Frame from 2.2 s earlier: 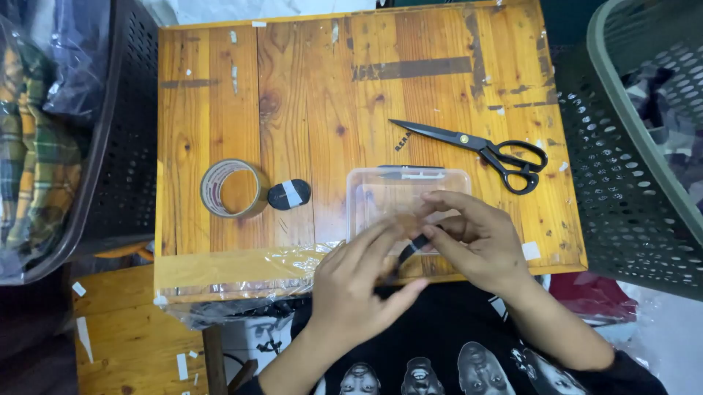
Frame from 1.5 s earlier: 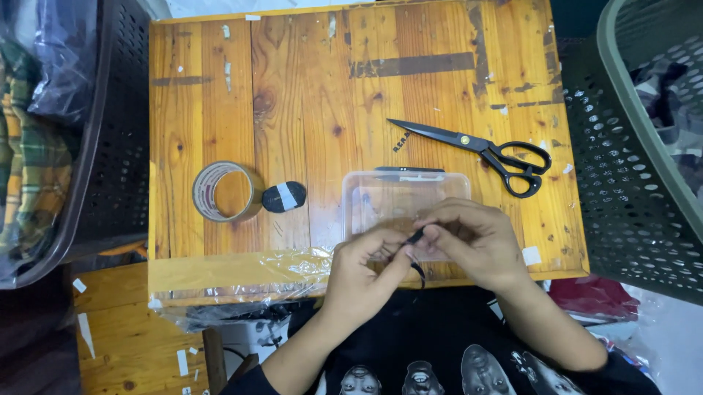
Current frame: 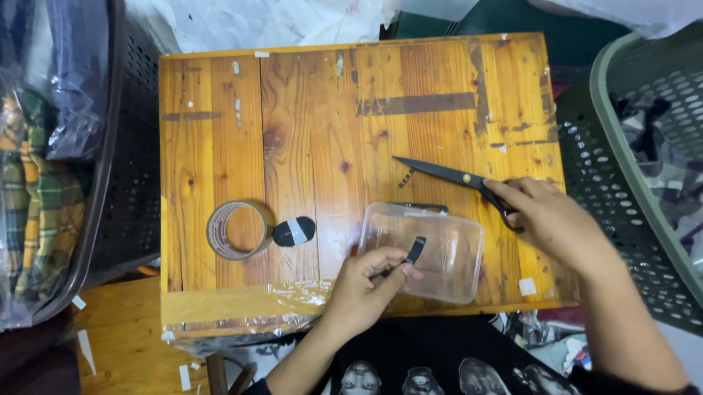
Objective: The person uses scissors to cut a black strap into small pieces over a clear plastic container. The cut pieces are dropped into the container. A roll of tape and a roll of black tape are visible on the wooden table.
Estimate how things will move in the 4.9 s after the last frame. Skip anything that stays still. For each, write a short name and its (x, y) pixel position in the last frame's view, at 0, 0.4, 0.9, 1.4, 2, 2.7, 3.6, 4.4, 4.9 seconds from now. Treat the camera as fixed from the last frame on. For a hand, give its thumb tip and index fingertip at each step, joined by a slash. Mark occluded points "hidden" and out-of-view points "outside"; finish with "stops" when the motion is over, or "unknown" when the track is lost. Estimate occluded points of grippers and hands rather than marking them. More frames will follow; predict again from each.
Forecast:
large black scissors: (475, 182) (482, 203) (504, 304) (508, 357) (491, 350) (478, 338) stops
black strap: (414, 252) (413, 260) (404, 262) (412, 286) (422, 284) (417, 273) stops
left hand: (408, 270)/(419, 263) (406, 278)/(415, 271) (400, 275)/(408, 274) (407, 299)/(416, 298) (416, 294)/(426, 295) (412, 280)/(419, 289) (411, 284)/(420, 291) (410, 285)/(413, 295) (412, 284)/(415, 298)
right hand: (515, 221)/(489, 183) (517, 255)/(495, 201) (567, 377)/(507, 293) (519, 381)/(485, 342) outside/(481, 328) outside/(474, 323) outside/(474, 325) (514, 394)/(478, 325) outside/(475, 325)

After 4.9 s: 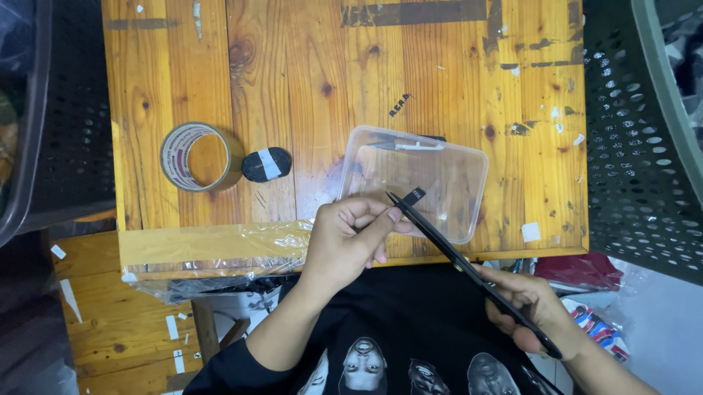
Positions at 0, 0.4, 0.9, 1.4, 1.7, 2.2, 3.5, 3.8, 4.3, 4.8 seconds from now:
right hand: (524, 340)/(470, 266) (515, 336)/(469, 266) (512, 334)/(464, 263) (496, 336)/(466, 264) (488, 334)/(466, 263) (498, 332)/(466, 265) (506, 330)/(463, 263) (505, 327)/(464, 263) (498, 335)/(463, 262) (506, 331)/(466, 262)

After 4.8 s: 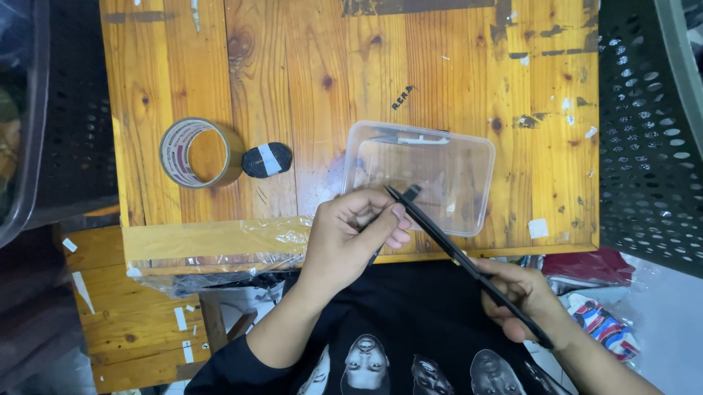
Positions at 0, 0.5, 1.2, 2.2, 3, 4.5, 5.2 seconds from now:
large black scissors: (467, 267) (456, 203) (460, 162) (467, 171) (463, 179) outside outside
black strap: (406, 197) (397, 134) (389, 78) (369, 164) (366, 166) (329, 206) (360, 143)
clear plastic container: (420, 178) (420, 178) (420, 178) (420, 178) (420, 178) (405, 129) (408, 155)
small black and silver thread snips: (411, 138) (411, 138) (411, 138) (411, 138) (411, 138) (411, 138) (415, 72)
left hand: (400, 212)/(406, 215) (390, 149)/(393, 155) (380, 93)/(385, 106) (393, 105)/(396, 118) (392, 105)/(397, 120) (345, 110)/(349, 103) (357, 147)/(365, 135)
right hand: (510, 332)/(470, 260) (496, 268)/(455, 203) (494, 217)/(462, 164) (515, 225)/(467, 173) (500, 238)/(466, 179) (406, 116)/(405, 111) (422, 76)/(409, 48)

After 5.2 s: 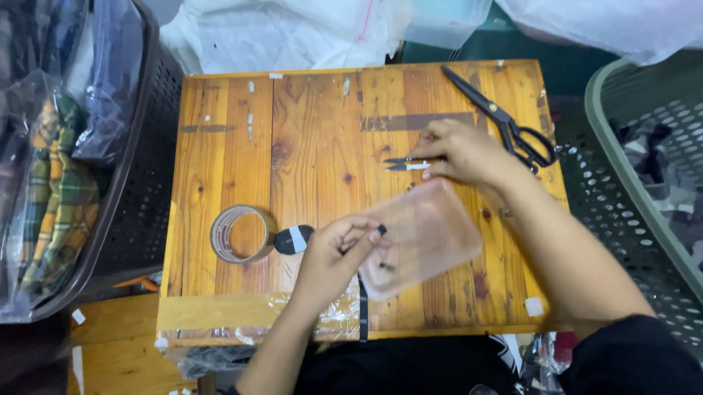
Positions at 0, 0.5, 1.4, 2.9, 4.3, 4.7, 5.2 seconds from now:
black strap: (380, 230) (389, 243) (407, 251) (408, 248) (403, 252) stops
small black and silver thread snips: (415, 165) (465, 147) (458, 221) (429, 274) (423, 274) stops
left hand: (378, 234)/(384, 224) (384, 249)/(388, 235) (404, 267)/(408, 260) (403, 256)/(406, 252) (401, 261)/(405, 255) stops
right hand: (424, 177)/(413, 157) (467, 152)/(460, 154) (455, 224)/(441, 223) (425, 253)/(436, 292) stops

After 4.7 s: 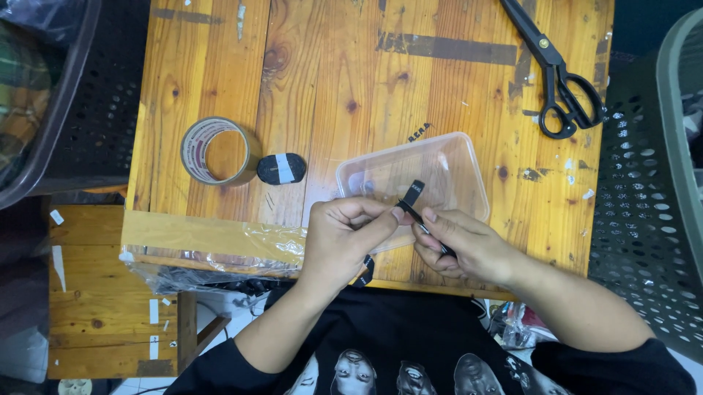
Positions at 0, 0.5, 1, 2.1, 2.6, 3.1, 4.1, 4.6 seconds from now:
black strap: (408, 200) (404, 200) (408, 198) (423, 218) (428, 210) (397, 190) (414, 201) (413, 200)
small black and silver thread snips: (424, 228) (424, 229) (423, 229) (475, 197) (485, 186) (446, 216) (427, 226) (427, 226)
left hand: (402, 211)/(407, 207) (399, 212)/(407, 209) (400, 212)/(408, 209) (417, 231)/(425, 223) (415, 231)/(421, 225) (396, 202)/(402, 193) (408, 213)/(414, 205) (405, 213)/(412, 204)
right hand: (425, 202)/(434, 248) (425, 204)/(433, 247) (425, 203)/(435, 249) (433, 210)/(430, 203) (450, 199)/(443, 198) (456, 198)/(436, 238) (434, 209)/(439, 253) (431, 209)/(437, 248)

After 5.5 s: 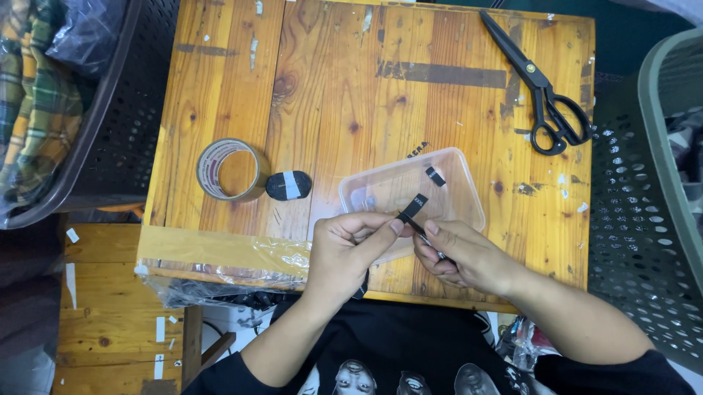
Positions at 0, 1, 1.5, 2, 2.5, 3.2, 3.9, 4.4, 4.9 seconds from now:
black strap: (410, 211) (408, 210) (408, 211) (403, 214) (405, 215) (403, 222) (405, 226) (424, 222) (426, 223)
small black and silver thread snips: (426, 238) (427, 240) (426, 241) (424, 240) (425, 241) (424, 240) (452, 214) (477, 200) (484, 197)
left hand: (402, 224)/(407, 216) (403, 222)/(409, 214) (403, 223)/(409, 216) (401, 223)/(408, 218) (403, 227)/(409, 221) (403, 227)/(408, 221) (397, 233)/(407, 224) (410, 238)/(420, 233) (410, 237)/(418, 232)
right hand: (428, 220)/(432, 260) (426, 220)/(429, 258) (425, 220)/(432, 261) (425, 222)/(434, 260) (425, 220)/(434, 260) (425, 221)/(434, 259) (416, 235)/(418, 217) (440, 218)/(438, 211) (447, 217)/(443, 210)

